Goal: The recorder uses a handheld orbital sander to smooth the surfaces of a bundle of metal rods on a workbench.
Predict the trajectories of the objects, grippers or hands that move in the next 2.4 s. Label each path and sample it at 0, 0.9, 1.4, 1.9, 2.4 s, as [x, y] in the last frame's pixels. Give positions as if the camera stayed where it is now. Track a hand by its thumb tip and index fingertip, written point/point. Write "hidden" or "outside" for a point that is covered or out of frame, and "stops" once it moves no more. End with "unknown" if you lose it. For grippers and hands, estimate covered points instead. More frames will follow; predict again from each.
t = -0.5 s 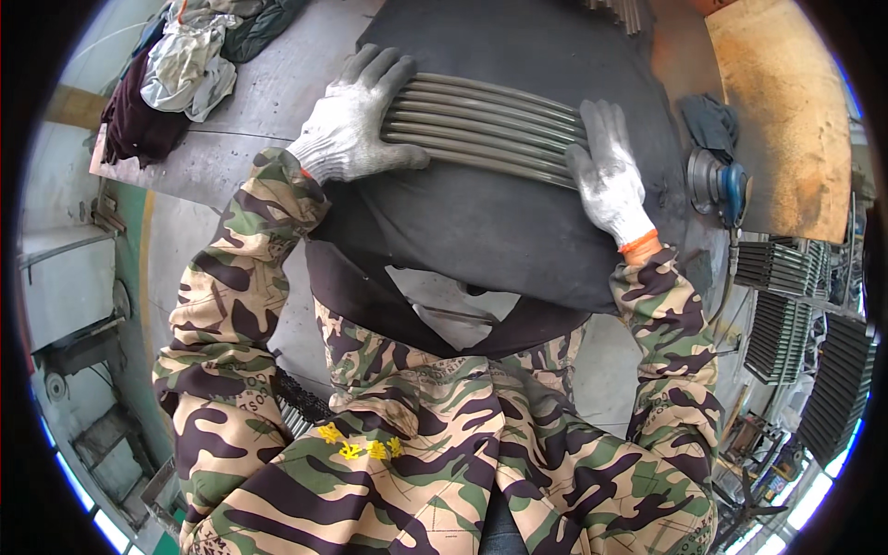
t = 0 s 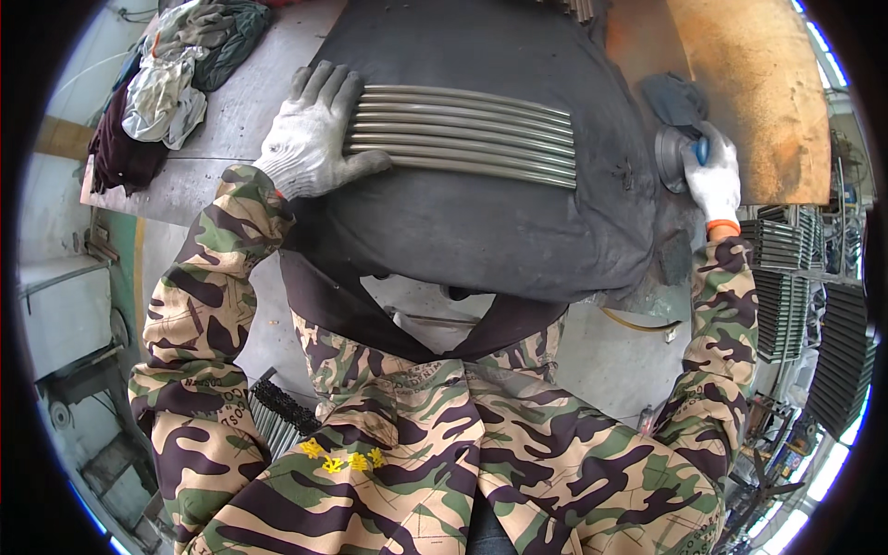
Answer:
blue orbital sander: [683, 157] [559, 149] [542, 125] [549, 118] [544, 139]
left hand: [369, 151]/[352, 72] [418, 97]/[387, 55] [414, 107]/[382, 62] [407, 95]/[384, 59] [397, 102]/[375, 65]
right hand: [685, 138]/[703, 116] [562, 130]/[570, 98] [550, 113]/[565, 79] [553, 104]/[562, 74] [547, 127]/[559, 102]

